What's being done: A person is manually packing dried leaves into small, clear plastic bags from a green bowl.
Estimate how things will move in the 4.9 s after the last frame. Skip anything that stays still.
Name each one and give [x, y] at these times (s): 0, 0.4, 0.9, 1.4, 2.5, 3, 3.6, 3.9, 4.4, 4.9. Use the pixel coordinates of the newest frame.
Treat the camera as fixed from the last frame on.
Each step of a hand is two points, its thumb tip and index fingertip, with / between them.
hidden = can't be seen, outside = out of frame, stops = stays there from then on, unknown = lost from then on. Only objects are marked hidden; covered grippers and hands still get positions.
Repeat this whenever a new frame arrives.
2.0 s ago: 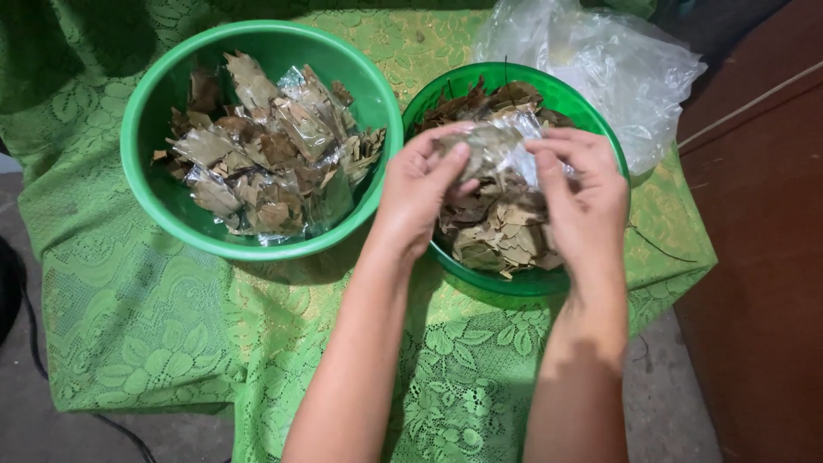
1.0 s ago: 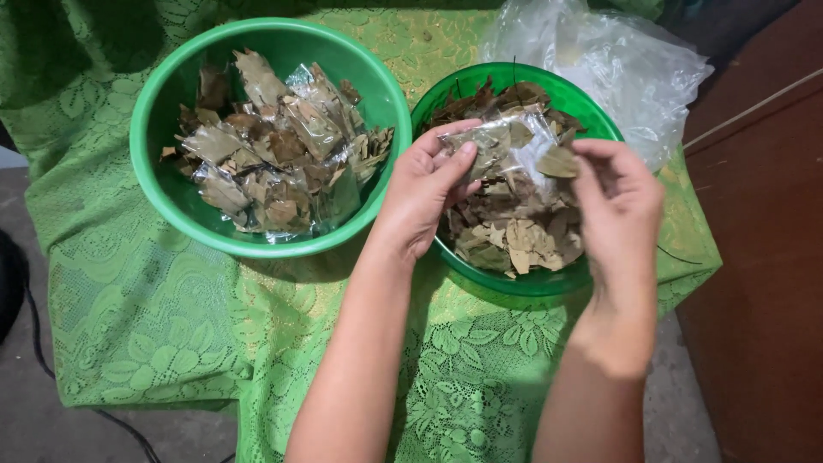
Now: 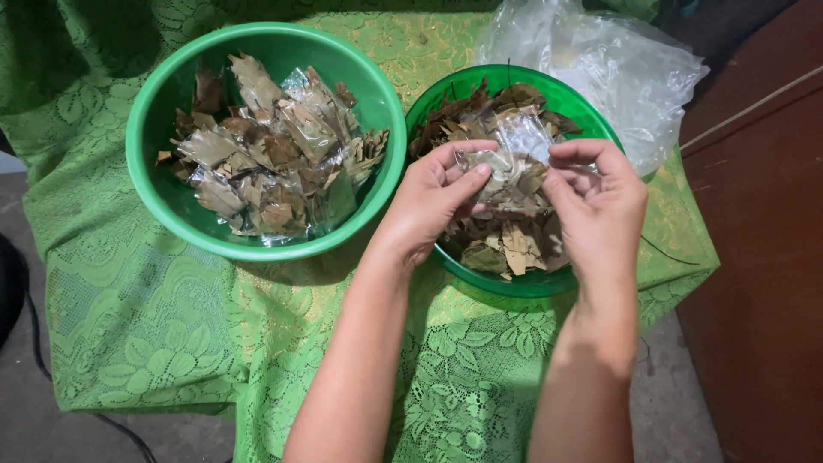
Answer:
small clear plastic bag: [495, 174] [486, 167] [489, 172] [490, 180] [498, 181] [479, 165] stops
long tan dried leaf: hidden hidden hidden hidden hidden hidden [565, 171] [590, 149] [586, 144] [570, 147]
left hand: [492, 171]/[494, 146] [496, 171]/[482, 141] [504, 177]/[490, 143] [507, 185]/[498, 150] [501, 175]/[497, 158] [497, 168]/[481, 151] [489, 173]/[480, 144] stops
right hand: [544, 173]/[554, 151] [557, 148]/[550, 139] [534, 171]/[537, 150] [524, 178]/[552, 165] [535, 178]/[546, 167] [540, 181]/[547, 175] [577, 172]/[596, 136] [595, 147]/[624, 137] [595, 146]/[620, 135] [578, 146]/[605, 140]

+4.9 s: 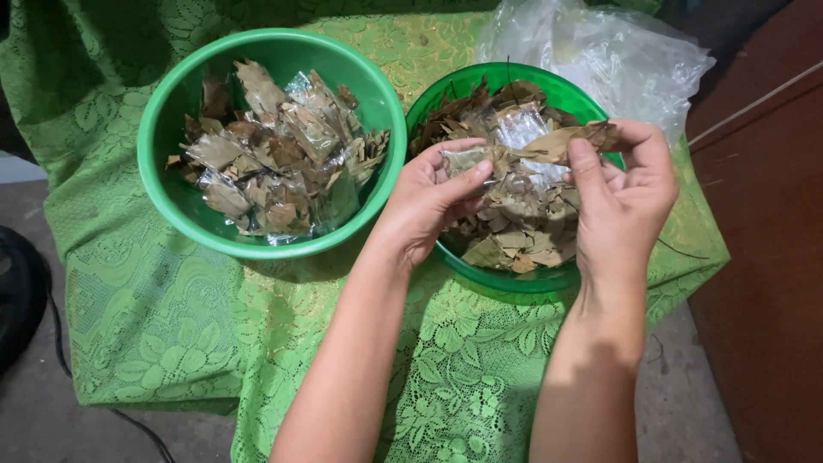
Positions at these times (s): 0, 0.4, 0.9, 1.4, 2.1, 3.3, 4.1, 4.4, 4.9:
small clear plastic bag: [475, 163] [479, 166] [476, 164] [480, 167] [471, 165] [475, 164] [484, 176] [488, 176] [468, 151]
long tan dried leaf: [566, 141] [550, 143] [543, 149] [532, 172] [527, 157] [521, 161] hidden hidden hidden
left hand: [488, 172]/[481, 145] [497, 167]/[486, 144] [494, 168]/[484, 146] [500, 170]/[485, 147] [486, 175]/[481, 146] [494, 173]/[482, 145] [499, 183]/[494, 161] [506, 181]/[495, 160] [476, 156]/[463, 140]
right hand: [574, 140]/[600, 133] [564, 139]/[588, 131] [550, 150]/[562, 144] [551, 141]/[560, 137] [557, 154]/[594, 134] [550, 148]/[572, 137] [513, 174]/[542, 159] [530, 166]/[545, 148] [558, 161]/[572, 151]

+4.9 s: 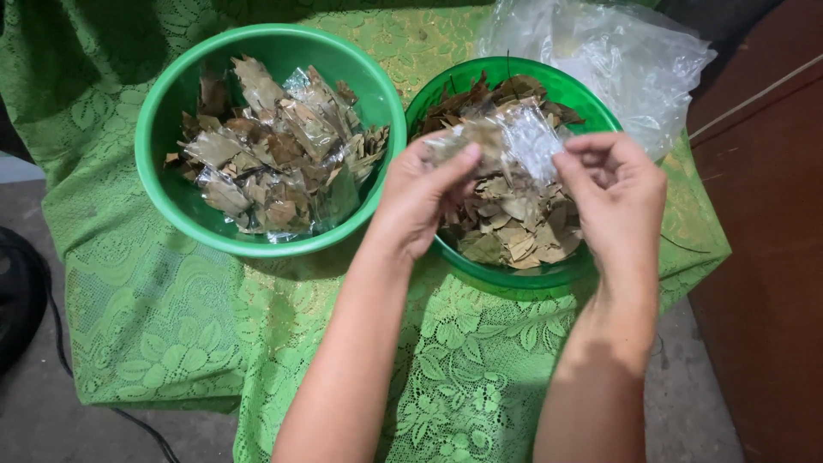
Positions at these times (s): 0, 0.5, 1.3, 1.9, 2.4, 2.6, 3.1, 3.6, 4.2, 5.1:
small clear plastic bag: [468, 145] [464, 144] [472, 159] [480, 164] [484, 165] [484, 162] [485, 160] [490, 163] [457, 129] [468, 146]
pale green dried leaf: hidden [519, 179] [521, 165] [513, 160] hidden hidden hidden hidden hidden hidden
left hand: [477, 150]/[464, 134] [480, 145]/[462, 127] [499, 161]/[484, 134] [501, 163]/[490, 140] [495, 154]/[495, 139] [497, 151]/[496, 135] [501, 156]/[499, 136] [505, 163]/[500, 145] [446, 131]/[442, 122] [470, 151]/[468, 123]
right hand: [559, 154]/[574, 144] [535, 185]/[528, 165] [535, 157]/[542, 149] [505, 171]/[554, 119] [510, 165]/[549, 128] [515, 160]/[549, 124] [498, 165]/[540, 119] [508, 160]/[532, 129] [532, 179]/[537, 161] [576, 156]/[574, 137]

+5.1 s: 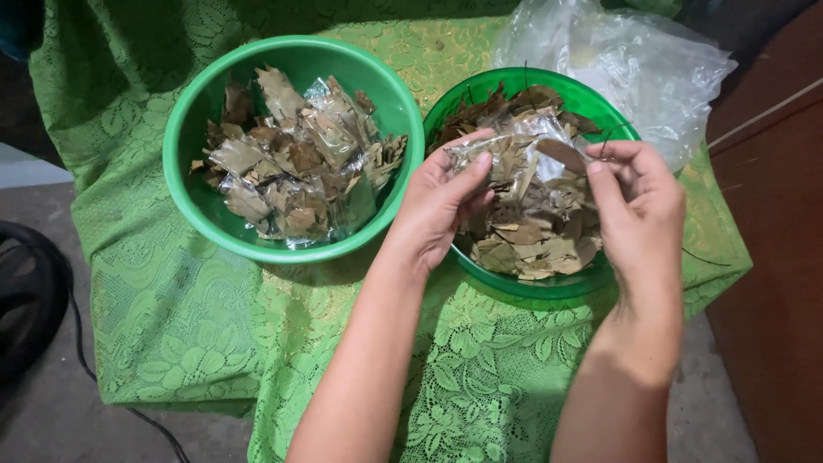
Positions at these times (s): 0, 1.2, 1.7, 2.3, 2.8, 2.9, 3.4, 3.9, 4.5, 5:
small clear plastic bag: [486, 157] [477, 151] [481, 152] [489, 174] [490, 173] [491, 173] [495, 176] [507, 176] [504, 179] [502, 182]
tan dried leaf piece: hidden hidden [563, 147] [538, 169] [525, 165] [519, 167] [514, 170] hidden hidden hidden
left hand: [489, 162]/[487, 134] [478, 149]/[471, 128] [484, 157]/[481, 130] [499, 173]/[503, 146] [499, 172]/[501, 145] [500, 173]/[502, 145] [509, 172]/[505, 148] [495, 156]/[503, 142] [482, 157]/[495, 142] [515, 195]/[506, 178]
right hand: [595, 168]/[593, 150] [517, 203]/[510, 183] [580, 156]/[604, 128] [558, 162]/[581, 136] [547, 161]/[589, 130] [540, 167]/[585, 131] [524, 169]/[556, 130] [522, 170]/[561, 127] [514, 177]/[562, 122] [508, 175]/[551, 134]

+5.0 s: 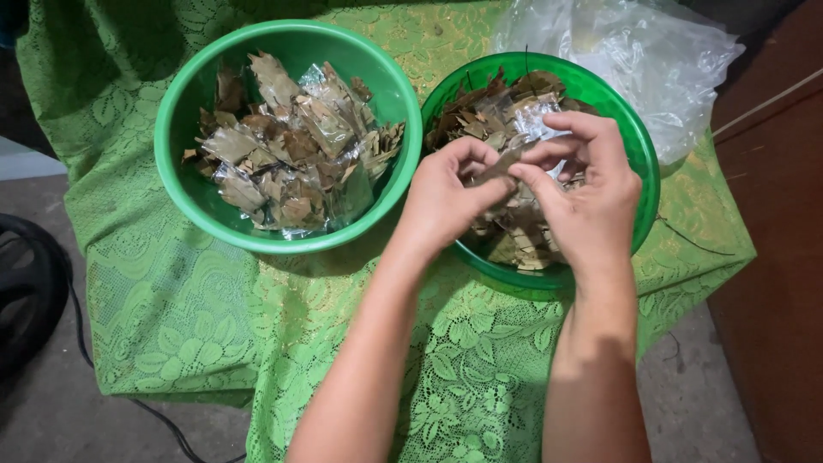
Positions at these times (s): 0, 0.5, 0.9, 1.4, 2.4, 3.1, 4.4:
small clear plastic bag: [499, 167] [327, 105] [332, 135] stops
small clear plastic bag: hidden hidden [541, 139] [530, 156] [514, 169] [508, 164] [491, 173]
left hand: [514, 183]/[505, 165] [354, 110]/[305, 64] [322, 97]/[226, 36] [531, 160]/[503, 126] [520, 154]/[517, 145] [471, 198]/[505, 108] [465, 175]/[472, 161]
right hand: [506, 162]/[551, 119] [600, 159]/[611, 145] [523, 190]/[544, 152] [548, 152]/[559, 144] [542, 143]/[526, 166] [544, 143]/[522, 116] [560, 181]/[545, 180]

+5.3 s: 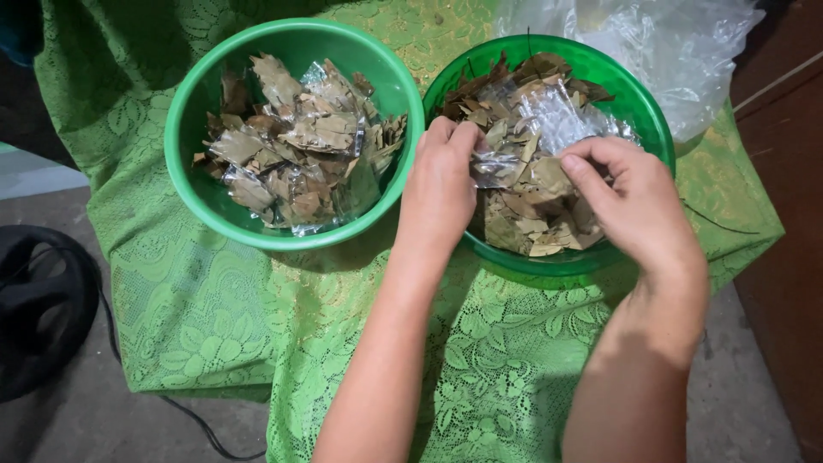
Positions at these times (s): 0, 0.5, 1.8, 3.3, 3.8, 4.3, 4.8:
small clear plastic bag: [494, 165] [500, 164] [493, 112] [503, 120] [520, 133] [526, 135] [529, 136]
olive dried leaf piece: [550, 175] hidden [493, 119] [493, 122] [510, 137] [518, 134] [524, 138]
broad brown dried leaf: hidden hidden hidden [591, 118] [567, 134] [551, 145] hidden
left hand: [457, 163]/[475, 151] [473, 157]/[486, 146] [474, 122]/[460, 103] [476, 130]/[459, 103] [496, 142]/[484, 111] [503, 148]/[493, 107] [520, 165]/[513, 119]
right hand: [568, 163]/[556, 162] [526, 162]/[534, 127] [508, 224]/[516, 206] [612, 113]/[646, 103] [574, 129]/[600, 110] [565, 135]/[584, 116] [555, 145]/[574, 114]

